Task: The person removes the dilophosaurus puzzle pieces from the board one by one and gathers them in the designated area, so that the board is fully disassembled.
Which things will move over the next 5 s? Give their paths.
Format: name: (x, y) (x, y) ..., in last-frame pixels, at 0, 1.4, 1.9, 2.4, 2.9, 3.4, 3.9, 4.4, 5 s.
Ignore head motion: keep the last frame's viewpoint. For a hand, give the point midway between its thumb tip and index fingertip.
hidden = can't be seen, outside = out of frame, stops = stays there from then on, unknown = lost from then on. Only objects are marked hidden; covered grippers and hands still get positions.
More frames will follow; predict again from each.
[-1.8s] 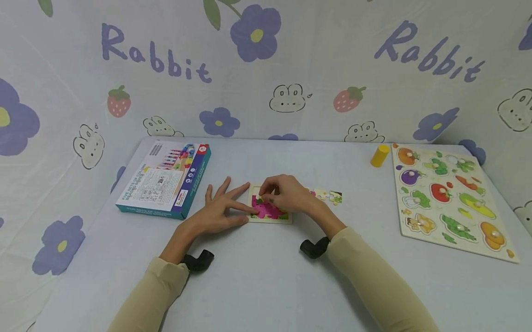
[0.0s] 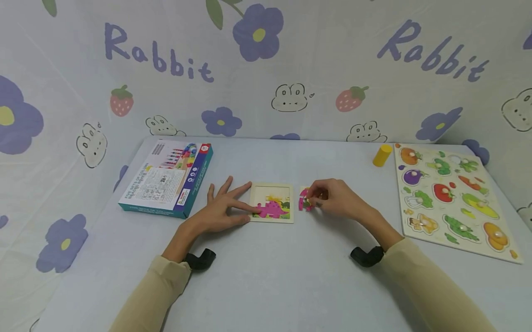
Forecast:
right hand: (311, 197) (309, 199) (290, 196) (278, 195) stops

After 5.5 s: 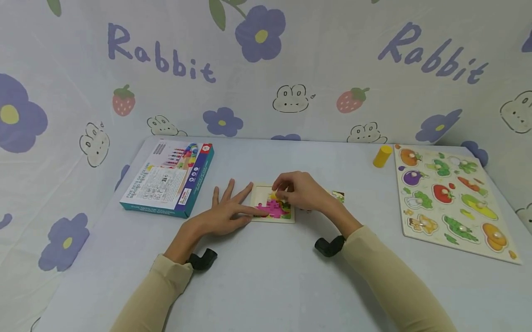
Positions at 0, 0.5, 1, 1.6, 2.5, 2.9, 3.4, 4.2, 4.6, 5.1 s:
pink and yellow puzzle piece: (274, 200) (285, 199) (309, 201) (321, 206) (322, 207) (320, 206) (321, 207) hidden hidden hidden
right hand: (279, 191) (293, 191) (312, 194) (324, 196) (323, 198) (323, 198) (322, 197) (296, 199) (290, 200) (290, 201)

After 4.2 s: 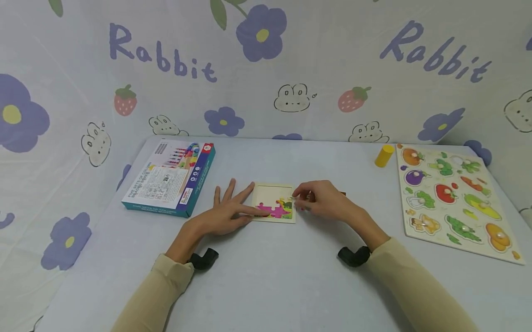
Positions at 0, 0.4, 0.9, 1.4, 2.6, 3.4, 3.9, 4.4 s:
green and yellow puzzle piece: (285, 203) (285, 203) (285, 203) (285, 202) (295, 199) (323, 204) (338, 207) (339, 209)
right hand: (298, 199) (291, 200) (291, 201) (293, 197) (302, 193) (327, 196) (339, 200) (342, 203)

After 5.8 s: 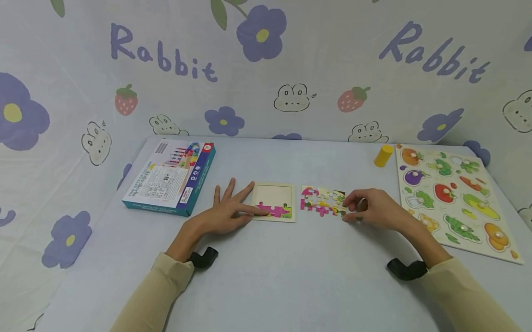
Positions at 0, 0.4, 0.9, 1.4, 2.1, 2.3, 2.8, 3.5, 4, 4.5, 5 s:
right hand: (342, 209) (342, 209) (333, 204) (306, 206) (276, 202) (273, 203) (270, 203) (271, 203) (271, 202) (268, 200) (268, 199)

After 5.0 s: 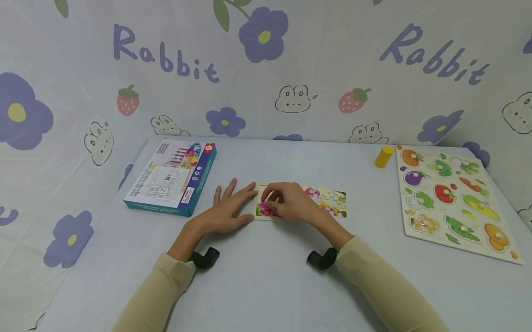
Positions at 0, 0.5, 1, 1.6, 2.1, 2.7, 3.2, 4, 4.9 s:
pink and green corner puzzle piece: (263, 209) (270, 208) (291, 210) (307, 214) (307, 218) (307, 219) (306, 219) (306, 218) hidden
right hand: (269, 199) (276, 197) (296, 200) (310, 206) (309, 209) (311, 212) (310, 218) (310, 217) (285, 206)

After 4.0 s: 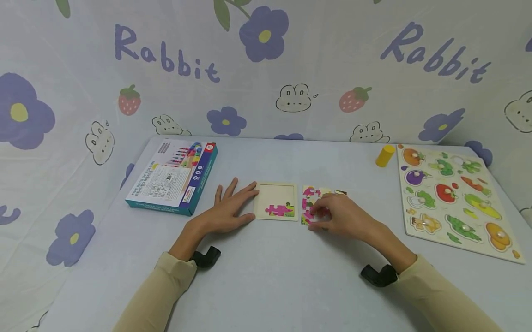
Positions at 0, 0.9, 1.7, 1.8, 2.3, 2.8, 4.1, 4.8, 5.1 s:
pink puzzle piece with tabs: (276, 210) (276, 210) (276, 211) (276, 211) (277, 210) (276, 211) (276, 210) (280, 208) (290, 208)
right hand: (311, 216) (286, 206) (286, 207) (286, 207) (286, 207) (286, 206) (284, 204) (288, 202) (297, 202)

